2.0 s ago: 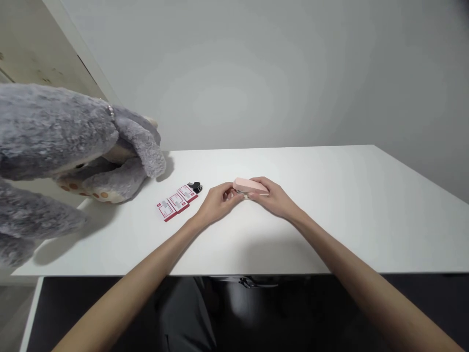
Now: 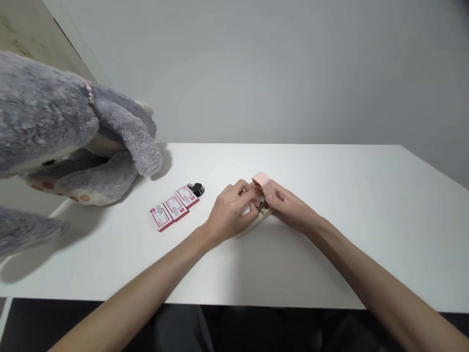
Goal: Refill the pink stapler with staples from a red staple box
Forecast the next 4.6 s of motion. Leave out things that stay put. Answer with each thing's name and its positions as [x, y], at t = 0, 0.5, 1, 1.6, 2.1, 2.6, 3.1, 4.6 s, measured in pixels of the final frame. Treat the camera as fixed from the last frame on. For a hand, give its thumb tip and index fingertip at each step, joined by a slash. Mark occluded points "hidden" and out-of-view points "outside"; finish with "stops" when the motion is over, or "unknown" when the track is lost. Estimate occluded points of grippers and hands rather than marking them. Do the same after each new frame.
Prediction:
pink stapler: [262, 198] [261, 200] [268, 189] [255, 186] [202, 180] [205, 173] stops
red and white staple box: [187, 197] [187, 197] [187, 197] [187, 197] [187, 197] [187, 197] [187, 197] [239, 189]
small strip of staples: hidden hidden hidden hidden hidden [234, 199] [262, 174] hidden
left hand: [252, 202]/[258, 206] [241, 191]/[242, 195] [223, 176]/[221, 181] [264, 235]/[248, 224] [243, 195]/[226, 207] [226, 176]/[244, 180] [244, 202]/[243, 192] [254, 208]/[238, 175]
right hand: [262, 192]/[251, 193] [261, 195]/[251, 191] [271, 180]/[264, 177] [258, 188]/[258, 170] [219, 170]/[215, 162] [239, 202]/[237, 193] [264, 175]/[259, 176] [251, 202]/[242, 202]

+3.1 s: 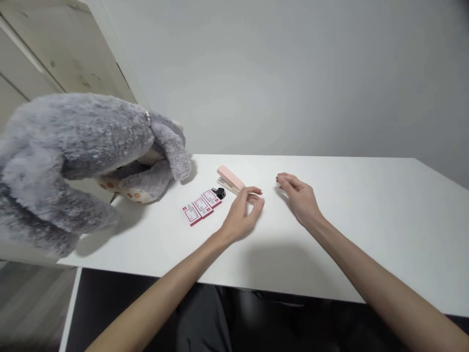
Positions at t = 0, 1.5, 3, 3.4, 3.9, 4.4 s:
red and white staple box: [212, 198] [256, 191] [253, 188] [251, 186] [252, 185] [258, 189]
small strip of staples: [277, 179] hidden hidden [266, 190] hidden hidden
left hand: [263, 200]/[261, 193] [271, 206]/[258, 178] [256, 184]/[248, 183] [255, 183]/[246, 183] [254, 183]/[243, 181] [268, 199]/[258, 179]
right hand: [279, 180]/[274, 181] [269, 200]/[261, 201] [267, 195]/[265, 192] [267, 195]/[266, 194] [270, 188]/[264, 185] [268, 193]/[264, 187]

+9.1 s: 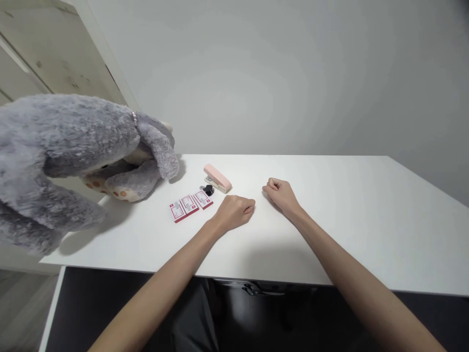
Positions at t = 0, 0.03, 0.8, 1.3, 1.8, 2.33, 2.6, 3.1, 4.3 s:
pink stapler: [218, 179] [218, 179] [218, 179] [218, 179] [218, 179] [218, 179] [219, 177] [243, 186] [257, 189]
left hand: [246, 209]/[241, 213] [246, 209]/[241, 213] [247, 209]/[241, 213] [247, 209]/[241, 212] [244, 204]/[238, 209] [232, 185]/[224, 172] [226, 178]/[213, 166] [229, 179]/[230, 167] [248, 190]/[247, 187]
right hand: [265, 191]/[278, 191] [265, 191]/[278, 191] [265, 191]/[278, 191] [265, 191]/[278, 191] [265, 191]/[278, 191] [265, 190]/[278, 190] [265, 191]/[278, 190] [262, 182]/[268, 185] [255, 187]/[251, 183]

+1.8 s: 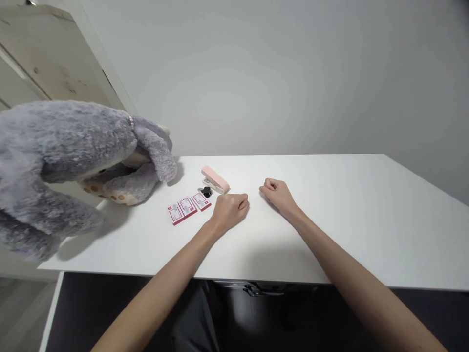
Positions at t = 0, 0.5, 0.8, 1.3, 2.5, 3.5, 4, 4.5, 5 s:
pink stapler: [215, 180] [215, 180] [216, 179] [241, 188] [254, 190] [254, 191] [255, 191] [257, 191] [263, 192]
left hand: [242, 205]/[236, 210] [230, 187]/[222, 174] [224, 180]/[210, 168] [226, 181]/[227, 169] [245, 191]/[245, 188] [249, 195]/[244, 197] [251, 196]/[247, 195] [255, 200]/[251, 197] [256, 200]/[252, 198]
right hand: [262, 191]/[275, 191] [263, 191]/[276, 191] [263, 191]/[275, 191] [259, 183]/[265, 186] [252, 188]/[249, 184] [253, 188]/[250, 184] [254, 186]/[251, 183] [258, 184]/[253, 179] [267, 176]/[262, 174]

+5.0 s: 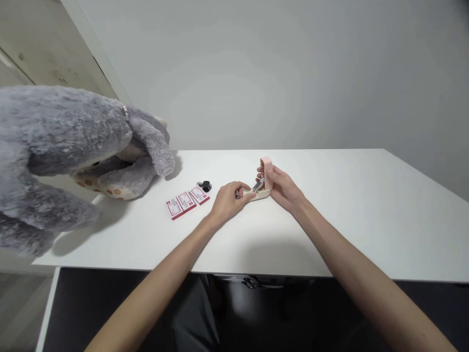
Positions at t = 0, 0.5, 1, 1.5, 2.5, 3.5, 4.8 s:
pink stapler: [263, 186] [269, 194] [275, 204] stops
red and white staple box: [199, 195] [199, 195] [199, 195] [211, 200] [245, 216] [257, 225] [251, 221]
left hand: [256, 194]/[252, 192] [257, 199]/[254, 197] [260, 200]/[258, 199] [217, 198]/[212, 186] [244, 226]/[229, 203] [262, 245]/[254, 211] [247, 229]/[235, 214]
right hand: [268, 169]/[262, 168] [302, 168]/[292, 171] [314, 195]/[312, 189] [304, 222]/[300, 222] [294, 231]/[286, 229] [264, 229]/[259, 224] [268, 228]/[264, 223]

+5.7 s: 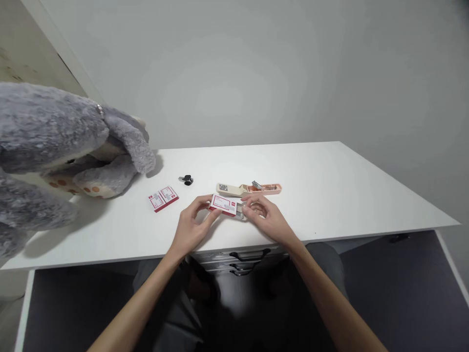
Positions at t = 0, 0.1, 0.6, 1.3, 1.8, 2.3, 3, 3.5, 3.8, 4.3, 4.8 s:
red and white staple box: [224, 205] [224, 205] [227, 210] [228, 208] [227, 206] [227, 207] [221, 202] [224, 205] [228, 209] [192, 198] [176, 203]
small strip of staples: hidden hidden hidden hidden [239, 210] [242, 214] [243, 226] stops
left hand: [221, 210]/[218, 201] [220, 210]/[218, 201] [224, 215]/[220, 207] [224, 215]/[219, 207] [224, 214]/[219, 206] [224, 217]/[219, 207] [218, 207]/[213, 192] [221, 210]/[218, 195] [227, 215]/[225, 200] [195, 204]/[186, 193] [181, 209]/[171, 198]
right hand: [243, 209]/[245, 210] [242, 210]/[245, 212] [237, 217]/[237, 220] [242, 215]/[239, 217] [242, 210]/[242, 212] [241, 213]/[244, 208] [241, 215]/[239, 204] [240, 218]/[236, 208] [238, 222]/[241, 213] [239, 220]/[243, 213] [240, 218]/[243, 212]

